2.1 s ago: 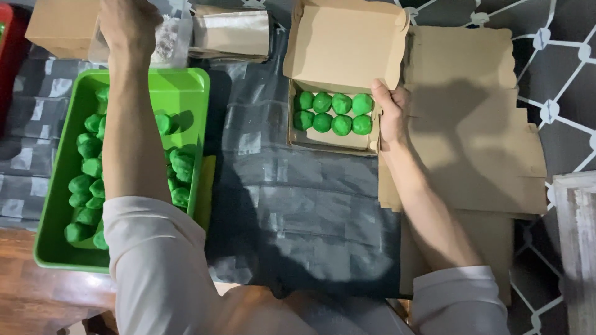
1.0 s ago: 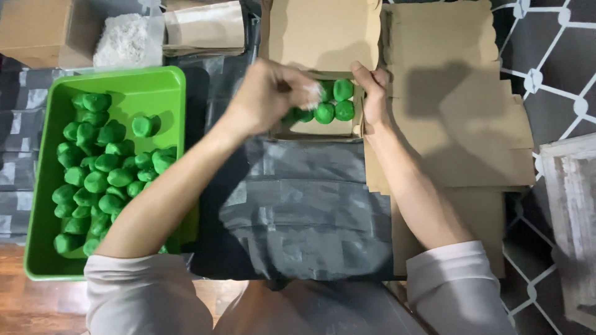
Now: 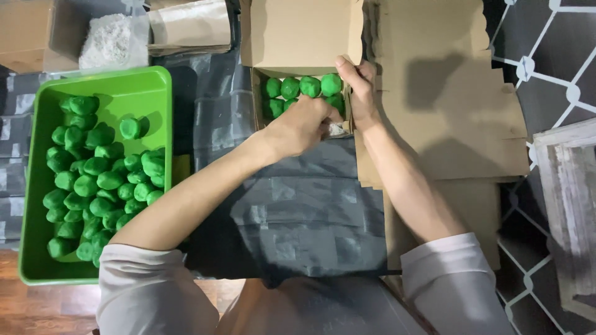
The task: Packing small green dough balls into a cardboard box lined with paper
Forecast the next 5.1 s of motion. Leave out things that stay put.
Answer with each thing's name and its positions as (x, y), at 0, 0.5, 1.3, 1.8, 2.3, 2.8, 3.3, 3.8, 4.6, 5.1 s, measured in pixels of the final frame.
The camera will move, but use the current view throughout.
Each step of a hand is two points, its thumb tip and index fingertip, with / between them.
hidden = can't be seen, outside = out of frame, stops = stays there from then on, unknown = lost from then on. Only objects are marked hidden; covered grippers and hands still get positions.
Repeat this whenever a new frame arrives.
pinch of white shredded coconut: hidden hidden hidden hidden hidden hidden hidden (89, 16) (213, 67) (284, 124)
left hand: (315, 130)/(333, 138) (311, 124)/(336, 125) (301, 123)/(317, 125) (293, 125)/(304, 125) (283, 113)/(286, 111) (123, 23)/(103, 7) (122, 42)/(116, 32) (98, 21)/(95, 14) (214, 68)/(215, 59) (278, 123)/(289, 124)
right hand: (337, 59)/(360, 82) (337, 61)/(360, 82) (335, 60)/(357, 83) (336, 59)/(359, 82) (337, 61)/(351, 81) (334, 54)/(338, 66) (337, 63)/(342, 77) (338, 61)/(351, 78) (341, 60)/(340, 64) (341, 61)/(345, 71)

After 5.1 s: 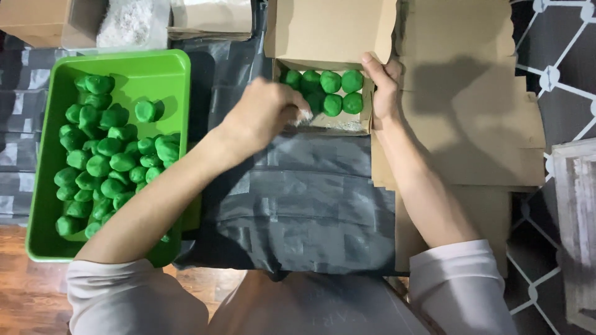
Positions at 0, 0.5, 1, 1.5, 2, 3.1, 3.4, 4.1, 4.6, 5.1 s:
pinch of white shredded coconut: (303, 115) hidden hidden hidden (326, 126) (316, 125) hidden hidden hidden hidden
pinch of white shredded coconut: hidden hidden hidden hidden hidden hidden hidden hidden outside (166, 18)
left hand: (296, 114)/(307, 116) (277, 126)/(296, 132) (281, 128)/(298, 136) (303, 123)/(320, 132) (314, 118)/(335, 119) (299, 94)/(304, 93) (168, 8)/outside (143, 27)/(129, 30) outside outside
right hand: (365, 55)/(368, 66) (365, 59)/(381, 79) (364, 59)/(379, 79) (363, 58)/(377, 75) (363, 58)/(378, 78) (361, 56)/(368, 59) (366, 57)/(372, 58) (366, 59)/(364, 41) (363, 58)/(360, 43) (363, 57)/(364, 59)

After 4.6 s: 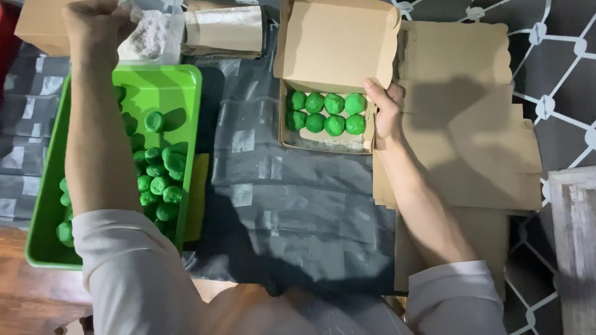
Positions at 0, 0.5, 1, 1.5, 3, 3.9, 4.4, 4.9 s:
pinch of white shredded coconut: (131, 10) (181, 36) (256, 75) (309, 135) hidden hidden hidden hidden
left hand: (128, 7)/(125, 11) (117, 15)/(114, 12) (255, 75)/(256, 72) (299, 135)/(307, 139) (332, 143)/(352, 151) (298, 139)/(307, 149) (293, 132)/(296, 140) (297, 140)/(302, 146)
right hand: (367, 81)/(364, 67) (367, 81)/(368, 82) (368, 80)/(379, 92) (367, 80)/(368, 76) (365, 83)/(372, 95) (365, 80)/(367, 86) stops

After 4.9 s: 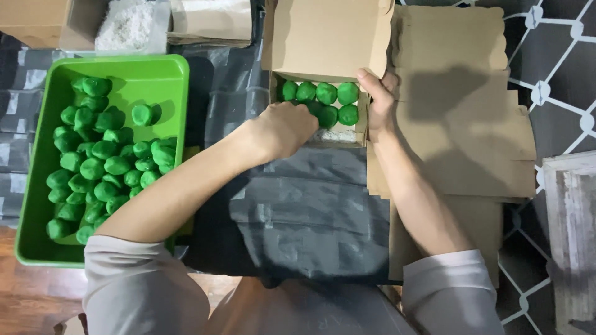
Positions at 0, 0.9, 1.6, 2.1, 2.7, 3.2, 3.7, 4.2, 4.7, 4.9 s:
left hand: (289, 133)/(294, 140) (324, 140)/(334, 150) (288, 139)/(288, 144) (285, 136)/(288, 142) (283, 128)/(288, 129) (288, 136)/(291, 143) (331, 140)/(338, 153) (285, 131)/(283, 134) (284, 113)/(288, 116) (306, 121)/(304, 116)
right hand: (353, 72)/(361, 79) (355, 78)/(364, 90) (358, 79)/(361, 80) (357, 76)/(363, 83) (360, 81)/(364, 90) (357, 82)/(361, 92) (353, 73)/(357, 85) (357, 83)/(360, 84) (351, 75)/(352, 81) (351, 74)/(348, 79)

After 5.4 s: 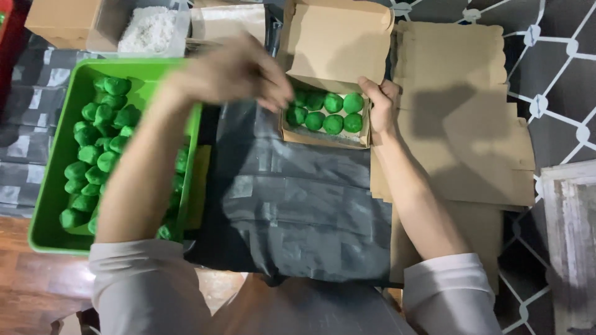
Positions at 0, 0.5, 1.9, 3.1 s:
left hand: (277, 94)/(286, 97) (130, 12)/(140, 19) (128, 4)/outside (290, 64)/(287, 60)
right hand: (361, 79)/(365, 92) (360, 83)/(379, 101) (358, 80)/(380, 100) (379, 68)/(393, 81)

